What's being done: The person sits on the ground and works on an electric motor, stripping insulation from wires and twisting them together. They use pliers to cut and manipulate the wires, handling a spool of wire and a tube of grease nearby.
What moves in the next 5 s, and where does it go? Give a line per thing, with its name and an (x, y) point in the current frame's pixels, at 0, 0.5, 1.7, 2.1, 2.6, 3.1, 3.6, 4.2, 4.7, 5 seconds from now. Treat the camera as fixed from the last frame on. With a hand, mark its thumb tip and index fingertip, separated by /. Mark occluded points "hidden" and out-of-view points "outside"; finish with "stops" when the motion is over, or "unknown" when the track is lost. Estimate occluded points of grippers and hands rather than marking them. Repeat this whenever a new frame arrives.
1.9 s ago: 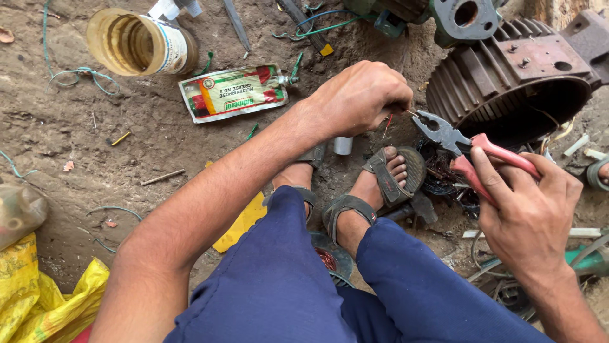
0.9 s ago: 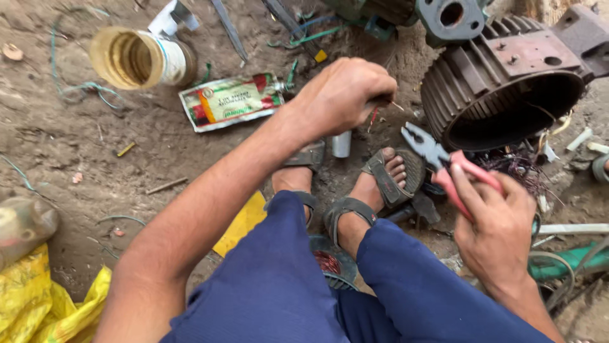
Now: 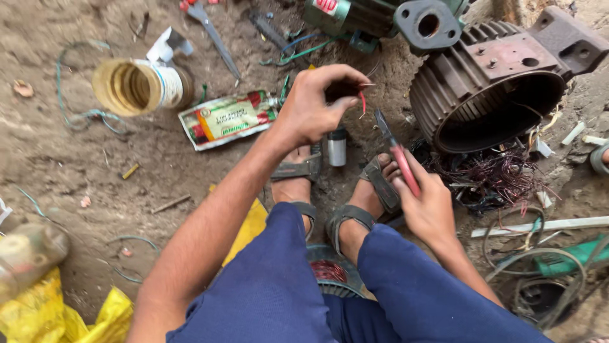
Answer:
red-handled pliers: (399, 154) (375, 117) (375, 131) stops
red and black wires with stripped ends: (361, 92) (379, 104) (377, 100) (386, 92) (385, 89) (386, 91) (385, 92) (384, 94) (379, 93) (378, 93)
left hand: (352, 101)/(362, 81) (306, 88)/(314, 47) (365, 104)/(371, 97) (376, 97)/(379, 88) (378, 96)/(381, 87) (378, 96)/(381, 86) (380, 98)/(381, 91) (376, 99)/(379, 89) (372, 95)/(376, 89) (372, 97)/(374, 89)
right hand: (397, 182)/(403, 148) (375, 156)/(383, 131) (383, 105)/(383, 95) (397, 91)/(395, 83) (395, 94)/(390, 87) (392, 95)/(391, 88) (393, 97)/(390, 91) (394, 94)/(396, 87) (387, 96)/(386, 60) (384, 97)/(384, 81)

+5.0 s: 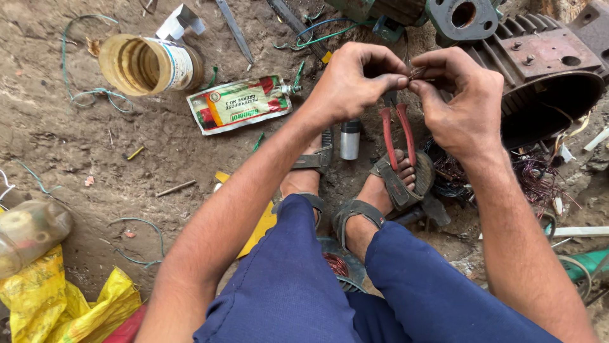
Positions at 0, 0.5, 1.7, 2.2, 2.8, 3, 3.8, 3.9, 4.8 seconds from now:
red and black wires with stripped ends: (410, 77) (411, 79) (432, 106) (410, 89) (407, 92) (409, 92) (397, 92) (398, 91) (397, 99)
left hand: (402, 81)/(404, 72) (407, 82)/(406, 75) (421, 111)/(423, 99) (399, 95)/(403, 87) (398, 97)/(399, 90) (399, 96)/(399, 89) (391, 99)/(394, 93) stops
right hand: (416, 81)/(419, 63) (414, 83)/(415, 71) (440, 101)/(448, 98) (422, 87)/(414, 92) (422, 86)/(415, 90) (422, 86)/(415, 91) (424, 91)/(400, 82) (424, 92)/(398, 82) (416, 97)/(412, 96)

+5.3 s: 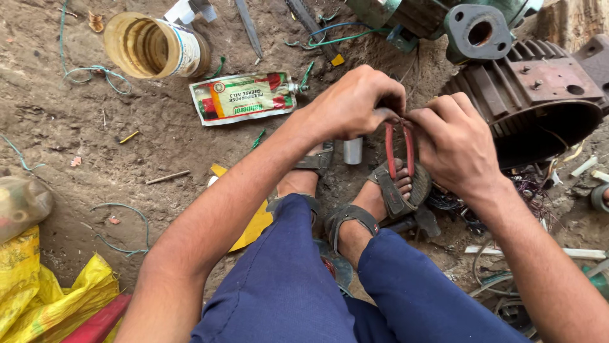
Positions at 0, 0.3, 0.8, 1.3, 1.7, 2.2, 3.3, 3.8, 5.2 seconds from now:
right hand: (412, 127)/(413, 117) (409, 119)/(402, 126) (410, 126)/(412, 110) (416, 117)/(411, 117) (415, 127)/(413, 111) (423, 115)/(415, 116) (424, 117)/(428, 109) (414, 124)/(414, 111) (442, 132)/(421, 113)

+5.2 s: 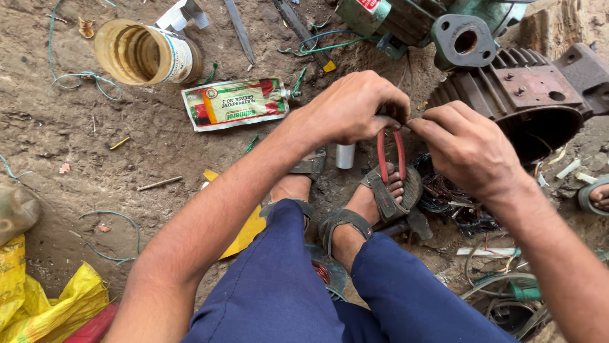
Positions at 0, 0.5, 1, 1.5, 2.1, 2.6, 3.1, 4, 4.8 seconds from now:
red-handled pliers: (389, 138) (389, 138) (389, 138) (389, 138) (389, 138) (389, 138) (389, 138) (388, 142) (424, 138)
red and black wires with stripped ends: (402, 124) (406, 117) (411, 118) (411, 118) (407, 124) (412, 124) (413, 119) (429, 121) (406, 108)
left hand: (390, 126)/(402, 117) (400, 125)/(405, 119) (403, 123)/(409, 115) (399, 121)/(407, 112) (396, 127)/(404, 115) (392, 126)/(403, 121) (396, 128)/(406, 119) (416, 126)/(421, 117) (402, 113)/(402, 108)
right hand: (434, 138)/(414, 120) (442, 130)/(414, 112) (421, 116)/(427, 112) (432, 116)/(427, 121) (417, 136)/(417, 119) (422, 123)/(420, 129) (420, 132)/(431, 120) (374, 164)/(390, 143) (411, 173)/(416, 142)

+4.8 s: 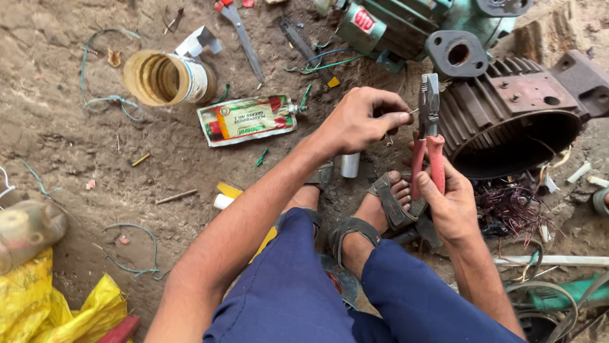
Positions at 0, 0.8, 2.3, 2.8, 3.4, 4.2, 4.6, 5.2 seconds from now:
red-handled pliers: (429, 141) (415, 151) (443, 172) (441, 177) (442, 191) (442, 179) (430, 198) (442, 182)
red and black wires with stripped ends: (409, 113) (403, 117) (395, 134) (394, 140) (400, 139) stops
left hand: (405, 118)/(405, 114) (398, 122)/(399, 120) (386, 137)/(395, 130) (383, 138)/(393, 137) (392, 147)/(402, 139) (389, 146)/(392, 142) (385, 148)/(396, 141) (390, 145)/(390, 141)
right hand: (418, 175)/(422, 145) (408, 187)/(411, 179) (461, 207)/(454, 173) (465, 213)/(455, 184) (444, 228)/(435, 208) (464, 213)/(456, 182) (477, 234)/(446, 221) (460, 214)/(457, 182)

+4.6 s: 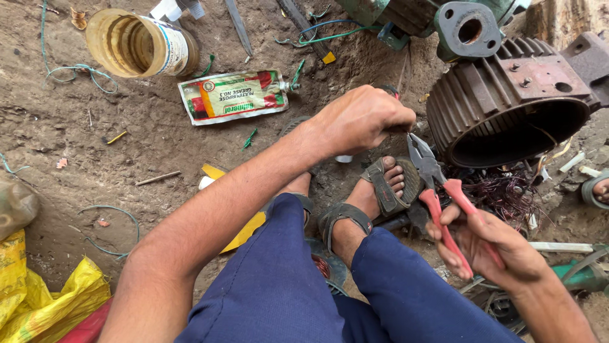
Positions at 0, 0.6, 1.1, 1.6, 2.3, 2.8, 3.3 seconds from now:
red-handled pliers: (439, 189) (457, 171) (455, 171) (435, 192) (450, 168) (432, 185) (435, 176)
red and black wires with stripped ends: (406, 131) (405, 126) (406, 126) (406, 127) (404, 121) (402, 124) (390, 112)
left hand: (390, 131)/(402, 123) (396, 127)/(397, 123) (396, 129)/(398, 123) (390, 129)/(397, 122) (392, 127)/(396, 120) (384, 128)/(395, 121) (389, 124)/(417, 89)
right hand: (480, 226)/(448, 211) (464, 205)/(465, 171) (463, 204)/(462, 173) (475, 226)/(438, 213) (456, 203)/(458, 170) (455, 214)/(428, 207) (430, 203)/(422, 185)

